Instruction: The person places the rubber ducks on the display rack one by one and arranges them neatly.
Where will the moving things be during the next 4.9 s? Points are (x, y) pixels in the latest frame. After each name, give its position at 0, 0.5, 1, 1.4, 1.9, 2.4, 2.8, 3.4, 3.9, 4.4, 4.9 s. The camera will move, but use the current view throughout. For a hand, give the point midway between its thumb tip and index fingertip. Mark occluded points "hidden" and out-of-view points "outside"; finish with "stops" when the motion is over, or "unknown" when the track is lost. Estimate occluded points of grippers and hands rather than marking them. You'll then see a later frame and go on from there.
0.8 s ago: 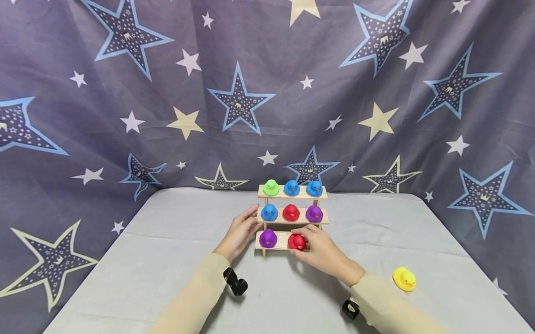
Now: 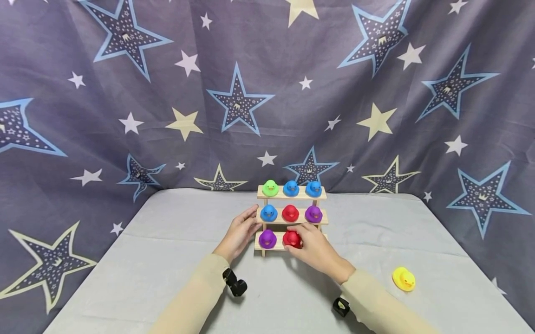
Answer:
right hand: (282, 237) (282, 238) (283, 238) (290, 240) (311, 243) (342, 245) (366, 256) (384, 267) (385, 276) (385, 277) (386, 271)

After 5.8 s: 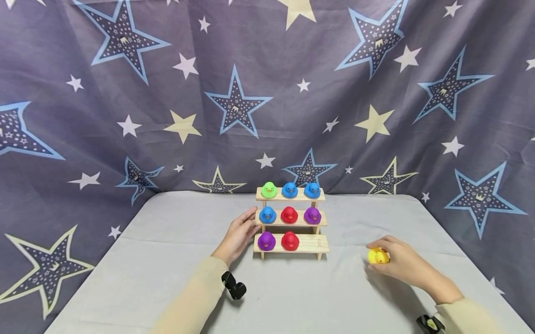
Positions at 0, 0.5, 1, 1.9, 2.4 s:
yellow rubber duck: (379, 256) (352, 249) (331, 246) (317, 242) (316, 242)
right hand: (361, 255) (337, 248) (317, 244) (304, 240) (304, 239)

